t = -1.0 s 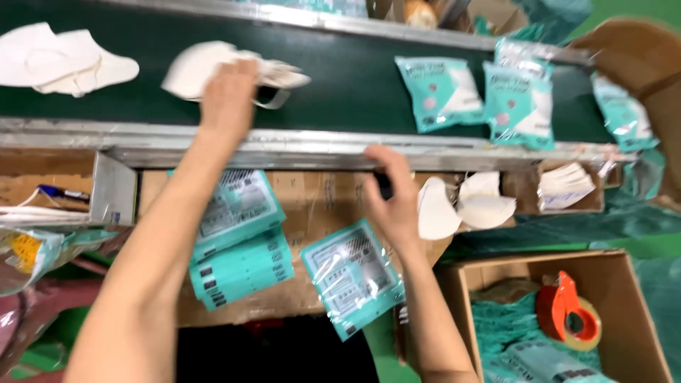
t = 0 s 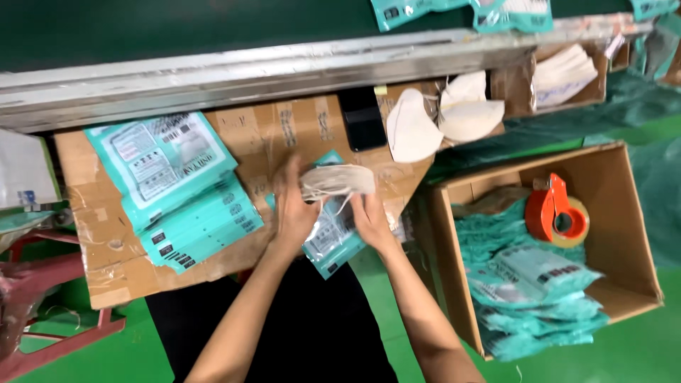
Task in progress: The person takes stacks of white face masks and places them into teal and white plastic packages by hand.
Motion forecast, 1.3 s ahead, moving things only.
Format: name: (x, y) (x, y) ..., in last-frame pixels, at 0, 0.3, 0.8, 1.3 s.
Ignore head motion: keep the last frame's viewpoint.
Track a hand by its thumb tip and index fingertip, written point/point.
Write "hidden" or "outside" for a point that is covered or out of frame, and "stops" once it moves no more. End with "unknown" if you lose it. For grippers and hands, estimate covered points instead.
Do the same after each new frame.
stack of white face masks: (337, 181) (371, 154) (353, 214) (351, 219)
teal and white plastic package: (330, 221) (326, 200) (311, 160) (328, 157)
left hand: (332, 199)/(312, 159) (357, 248)/(358, 219) (329, 215)/(335, 200) (328, 199)/(328, 189)
right hand: (351, 192)/(353, 170) (389, 159)/(397, 144) (377, 202)/(380, 188) (358, 205)/(369, 196)

